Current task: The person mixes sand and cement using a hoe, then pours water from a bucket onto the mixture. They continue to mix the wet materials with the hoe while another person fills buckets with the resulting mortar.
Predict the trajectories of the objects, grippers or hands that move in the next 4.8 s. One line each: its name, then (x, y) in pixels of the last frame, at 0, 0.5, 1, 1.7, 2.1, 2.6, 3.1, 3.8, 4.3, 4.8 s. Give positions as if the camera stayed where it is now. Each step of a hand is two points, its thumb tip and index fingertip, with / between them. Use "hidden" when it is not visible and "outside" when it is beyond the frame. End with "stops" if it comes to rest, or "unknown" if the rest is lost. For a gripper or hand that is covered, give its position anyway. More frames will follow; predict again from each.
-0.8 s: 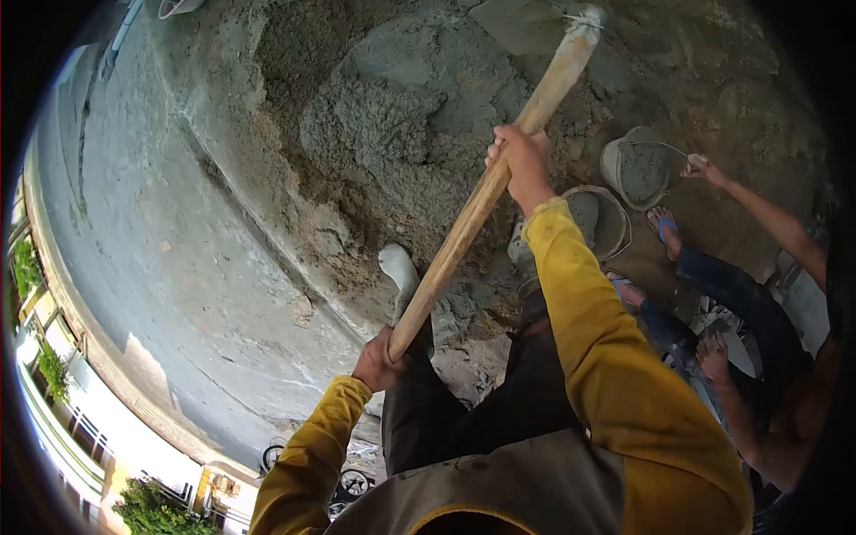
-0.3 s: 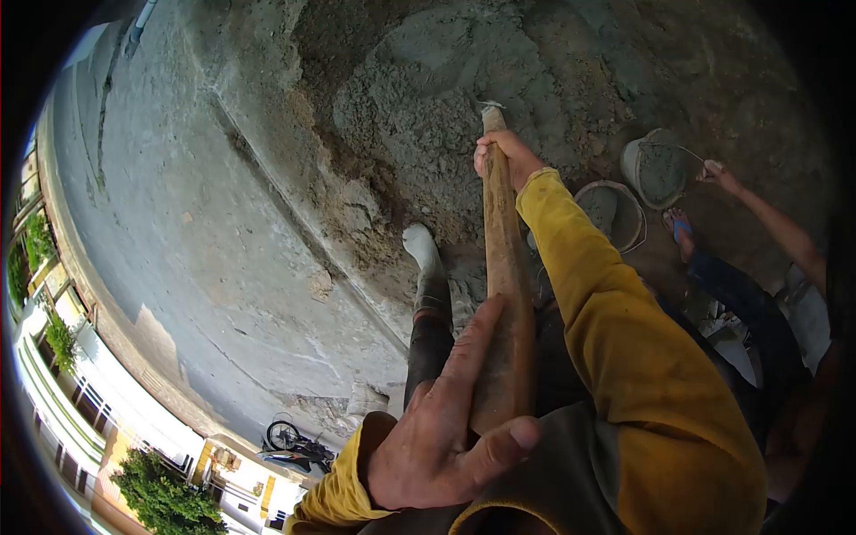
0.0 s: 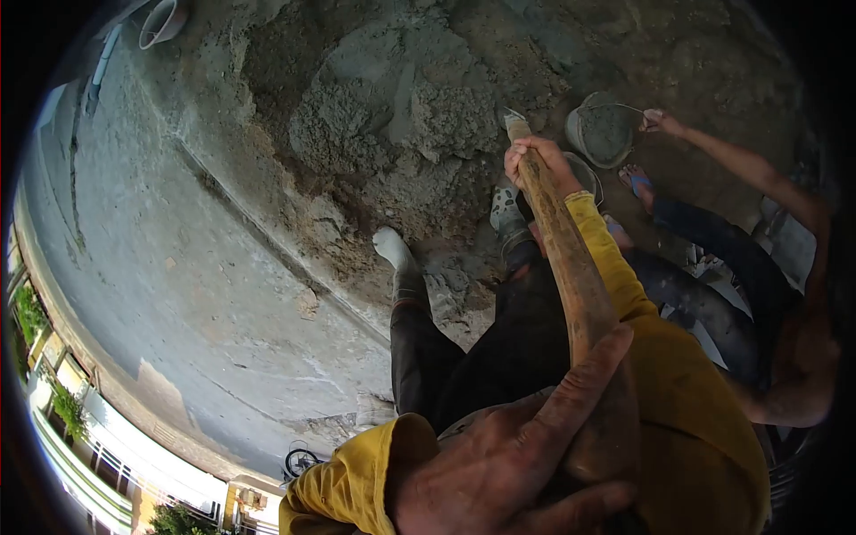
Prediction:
wooden-handled hoe: (539, 187) (546, 244) (481, 196) (396, 150) (434, 114) (417, 116) (434, 131) (416, 166) (392, 177) (415, 220)
red plastic bucket: hidden (573, 255) (573, 255) (573, 255) (569, 247) (550, 247) (545, 277) (448, 392) (387, 406) (366, 382)
left hand: (599, 499)/(598, 338) (385, 349)/(391, 334) (352, 401)/(349, 386) (340, 242)/(326, 205) (336, 232)/(331, 194) (326, 222)/(313, 194) (312, 218)/(318, 193) (298, 180)/(301, 172) (326, 164)/(325, 161) (363, 218)/(372, 211)
right hand: (516, 140)/(521, 146) (551, 219)/(553, 223) (466, 195)/(470, 198) (614, 509)/(592, 482) (555, 260)/(561, 253) (550, 266)/(546, 268) (564, 300)/(557, 312) (441, 394)/(429, 388) (378, 410)/(371, 403) (355, 383)/(353, 379)

